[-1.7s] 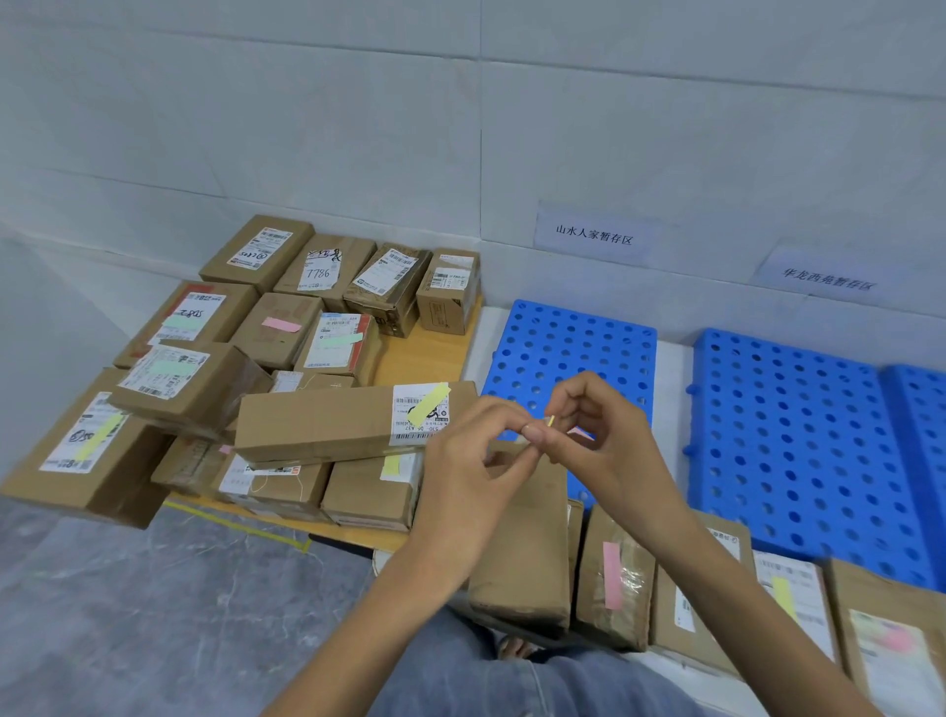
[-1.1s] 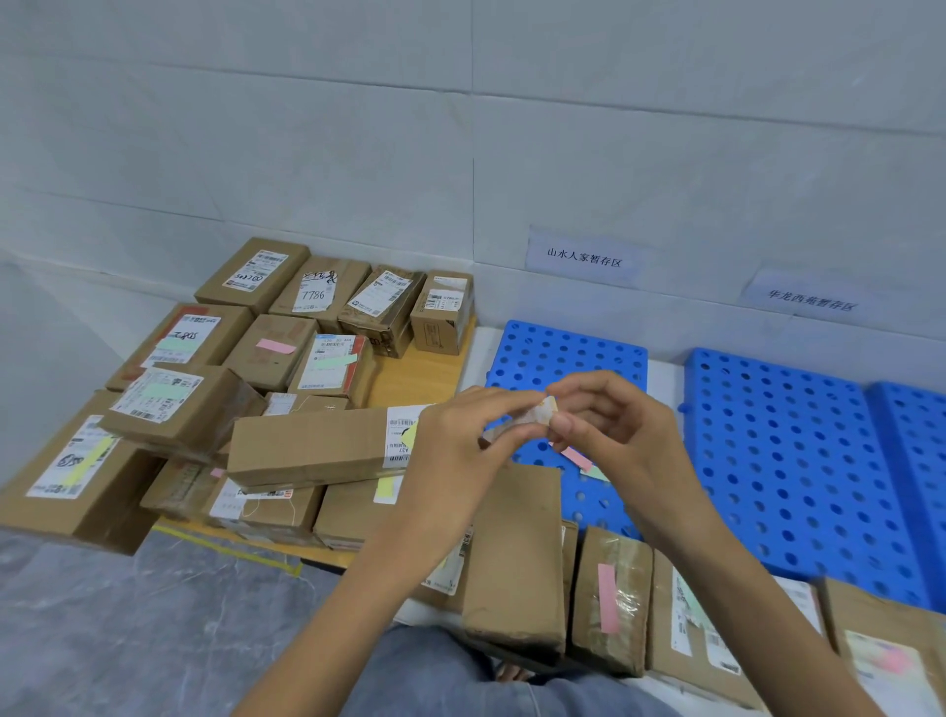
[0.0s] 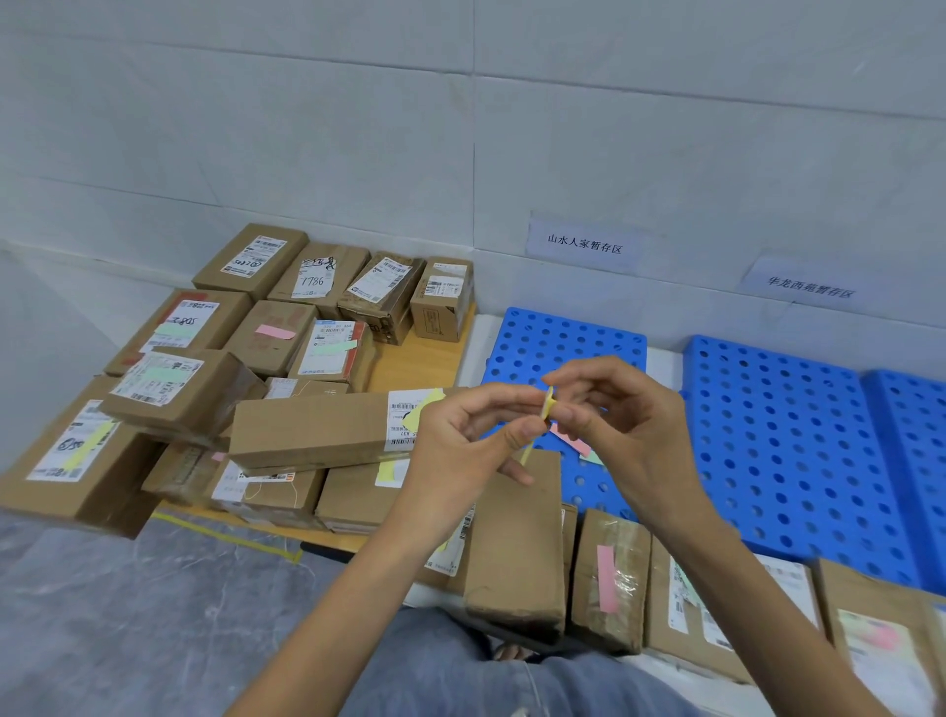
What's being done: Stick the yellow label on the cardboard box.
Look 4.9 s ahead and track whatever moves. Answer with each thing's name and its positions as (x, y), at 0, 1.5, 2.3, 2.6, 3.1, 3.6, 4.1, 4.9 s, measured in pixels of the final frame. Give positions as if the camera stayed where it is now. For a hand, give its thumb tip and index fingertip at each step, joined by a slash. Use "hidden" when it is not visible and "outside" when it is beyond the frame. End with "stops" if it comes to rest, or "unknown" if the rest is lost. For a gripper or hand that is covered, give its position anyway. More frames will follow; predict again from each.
yellow sticky label pad: (542, 417) (531, 449) (539, 443) (543, 445) (545, 454) (543, 451) (541, 456) (545, 458)
left hand: (542, 420)/(547, 394) (521, 425)/(526, 414) (537, 424)/(533, 415) (535, 423)/(535, 413) (534, 434)/(539, 420) (541, 440)/(545, 416) (536, 444)/(539, 420) (543, 447)/(546, 423)
right hand: (539, 405)/(546, 381) (527, 437)/(528, 439) (540, 439)/(540, 444) (542, 435)/(541, 445) (546, 442)/(541, 458) (546, 442)/(542, 455) (540, 445)/(541, 443) (549, 440)/(540, 444)

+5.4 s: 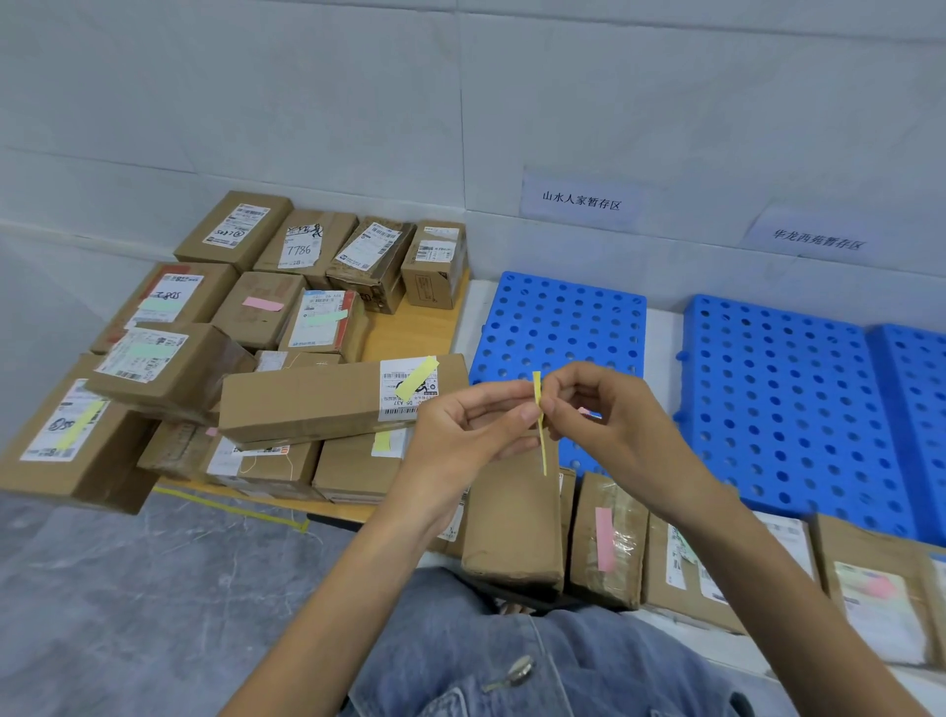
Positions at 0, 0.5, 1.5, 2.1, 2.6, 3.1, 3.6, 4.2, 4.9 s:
yellow sticky label pad: (541, 423) (537, 416) (543, 404) (537, 388) (509, 371) (520, 395) (495, 402) stops
yellow label: hidden hidden hidden (542, 378) (608, 365) (604, 377) (513, 480) (529, 480) (414, 249)
plain oblong cardboard box: (513, 510) (513, 510) (513, 510) (513, 510) (513, 510) (513, 510) (513, 510) (531, 489) (413, 248)
small taped cardboard box: (435, 263) (435, 263) (435, 263) (435, 263) (435, 263) (435, 263) (435, 263) (435, 263) (421, 242)
left hand: (536, 408)/(539, 386) (518, 405)/(530, 387) (532, 402)/(532, 401) (517, 381)/(528, 389) (471, 364)/(484, 375) (512, 384)/(507, 373) (501, 477)/(501, 477) (504, 473)/(492, 456) (381, 235)/(381, 222)
right hand: (538, 401)/(535, 411) (543, 397)/(541, 410) (537, 387)/(543, 392) (549, 378)/(549, 382) (627, 360)/(620, 365) (606, 373)/(604, 378) (516, 475)/(514, 466) (554, 460)/(565, 441) (434, 229)/(444, 206)

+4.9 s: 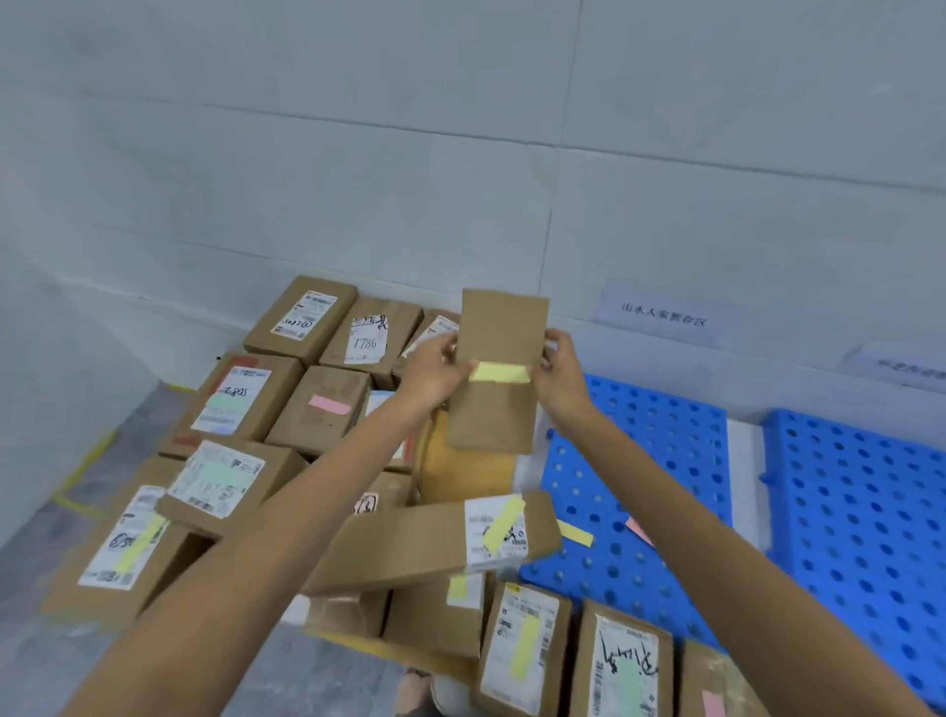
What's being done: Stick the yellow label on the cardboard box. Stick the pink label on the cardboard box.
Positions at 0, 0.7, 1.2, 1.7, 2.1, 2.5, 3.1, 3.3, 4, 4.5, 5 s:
yellow label: (500, 373) (464, 438) stops
plain oblong cardboard box: (498, 371) (464, 441) stops
small taped cardboard box: (501, 354) (491, 336) (519, 308) (667, 475) (647, 641) (618, 651) stops
pink sticky label pad: (639, 531) (639, 531) (639, 531) (639, 531) (639, 531) (643, 530) (631, 500) (642, 512) (660, 590) (670, 614) (665, 564)
left hand: (473, 365)/(470, 348) (469, 346)/(476, 331) (504, 305)/(504, 294) (672, 456)/(587, 423) (634, 615)/(618, 597) (588, 585)/(586, 579) (604, 551)/(622, 538) (648, 540)/(639, 501) (698, 644)/(703, 619) (691, 651)/(688, 612) (710, 634)/(719, 618)
right hand: (527, 362)/(536, 335) (517, 359)/(532, 354) (550, 321)/(550, 313) (688, 470)/(693, 435) (684, 603)/(684, 565) (662, 533)/(671, 525) (654, 512)/(655, 520) (681, 523)/(671, 535) (705, 671)/(716, 647) (715, 666)/(712, 635) (727, 605)/(736, 597)

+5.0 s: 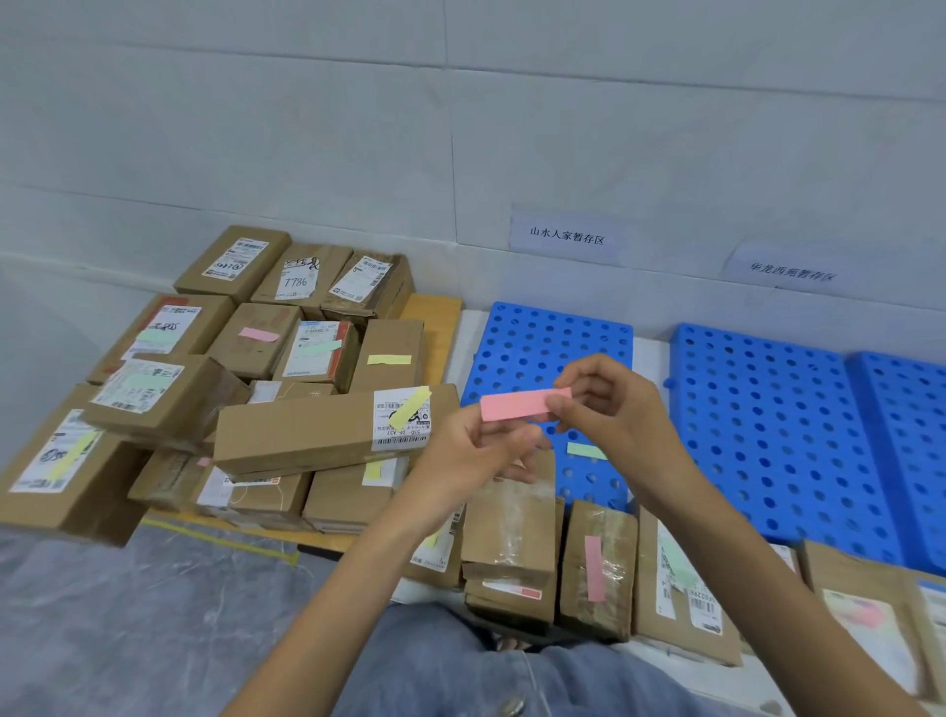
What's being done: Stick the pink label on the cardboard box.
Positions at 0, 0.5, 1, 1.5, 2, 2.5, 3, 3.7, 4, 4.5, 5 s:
pink sticky label pad: (525, 404) (532, 395) (538, 419) (533, 418) (526, 397) (537, 388) (537, 386) (538, 389) (542, 387) (541, 381) (559, 389)
pink label: hidden hidden hidden hidden hidden hidden hidden hidden hidden (506, 384) (462, 361)
left hand: (534, 426)/(544, 416) (525, 403)/(519, 377) (541, 423)/(536, 398) (539, 424)/(535, 400) (522, 400)/(517, 391) (519, 387)/(523, 388) (532, 386)/(525, 380) (531, 381)/(530, 378) (535, 377)/(538, 375) (545, 372)/(542, 377) (436, 343)/(450, 340)
right hand: (546, 401)/(552, 393) (552, 409)/(553, 403) (529, 409)/(534, 402) (536, 410)/(537, 410) (537, 401)/(529, 375) (531, 396)/(528, 373) (526, 397)/(526, 368) (527, 403)/(526, 368) (531, 403)/(532, 367) (549, 381)/(541, 363) (588, 396)/(586, 387)

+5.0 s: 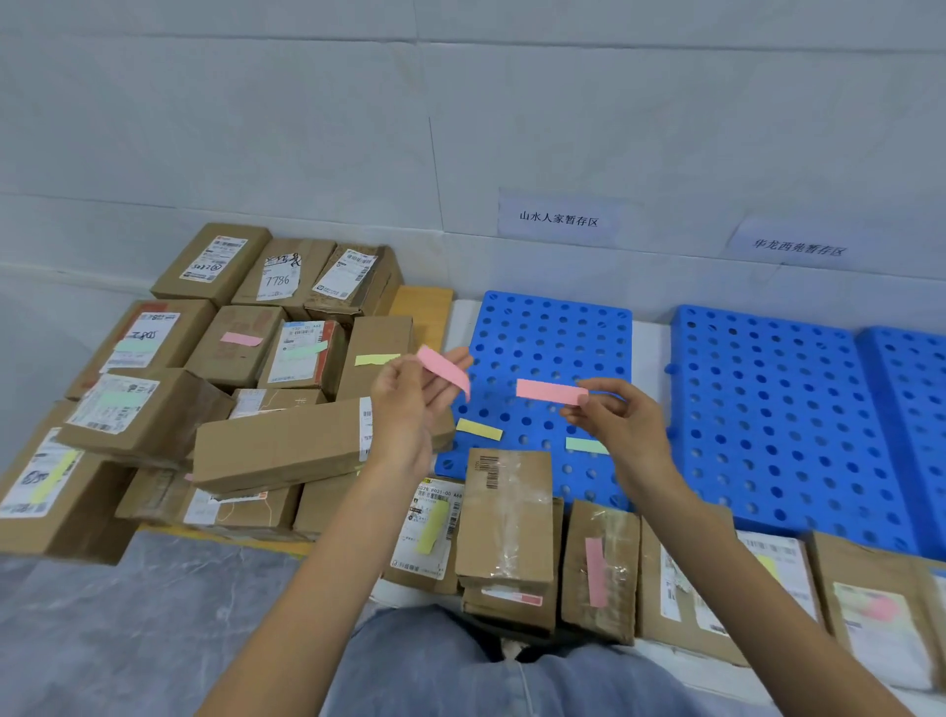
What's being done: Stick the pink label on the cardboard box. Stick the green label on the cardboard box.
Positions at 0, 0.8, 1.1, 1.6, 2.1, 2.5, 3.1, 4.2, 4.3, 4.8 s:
small taped cardboard box: (506, 517) (506, 517) (506, 517) (509, 512) (499, 336) (400, 231) (409, 268) hidden hidden (422, 290)
pink sticky label pad: (551, 392) (557, 433) (559, 444) stops
pink label: (445, 370) (503, 456) (512, 507) (526, 511) (502, 341) (398, 218) (411, 256) hidden hidden (428, 280)
worn patterned cardboard box: (353, 282) (353, 282) (353, 282) (353, 282) (353, 282) (353, 282) (353, 282) (383, 200) (434, 252) (525, 517)
left hand: (416, 352)/(432, 347) (508, 448)/(506, 434) (499, 496)/(487, 480) (525, 516)/(497, 473) (485, 348)/(464, 296) (400, 231)/(392, 213) (386, 262)/(385, 243) (340, 174)/(345, 170) (399, 219)/(392, 211) (504, 476)/(483, 459)
right hand: (582, 398)/(579, 389) (506, 430)/(515, 439) (527, 498)/(534, 500) (521, 506)/(554, 474) (538, 332)/(545, 284) (438, 235)/(436, 196) (432, 271)/(441, 257) (407, 187)/(427, 168) (461, 219)/(492, 195) (556, 474)/(560, 467)

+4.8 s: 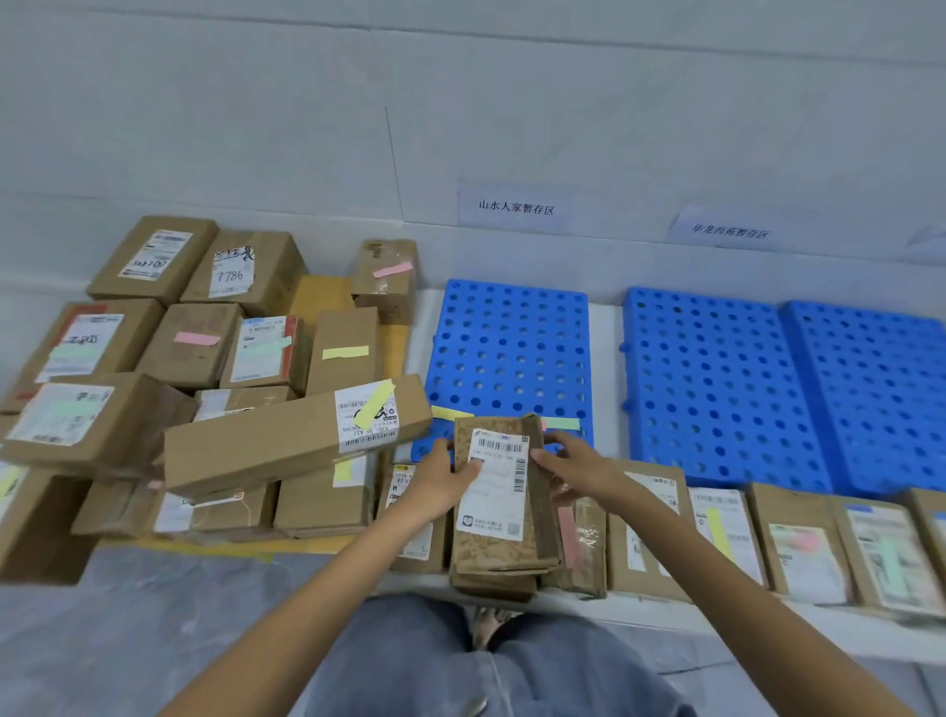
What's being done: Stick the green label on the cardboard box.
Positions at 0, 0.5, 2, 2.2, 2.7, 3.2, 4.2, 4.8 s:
worn patterned cardboard box: (503, 494) (489, 501) (490, 510) stops
green sticky label pad: (559, 423) (554, 425) (492, 418) (489, 420) (506, 432) (491, 406) (499, 385) (496, 376)
left hand: (483, 457)/(460, 442) (451, 424)/(448, 417) (492, 424)/(495, 402) (488, 426)/(490, 402) (512, 443)/(506, 443) (504, 436)/(494, 420) (492, 402)/(493, 396) (489, 391)/(486, 387)
right hand: (531, 450)/(533, 444) (560, 433)/(563, 418) (500, 435)/(495, 423) (495, 434)/(491, 427) (487, 437)/(496, 420) (502, 416)/(496, 420) (499, 402)/(496, 407) (498, 377)/(506, 364)

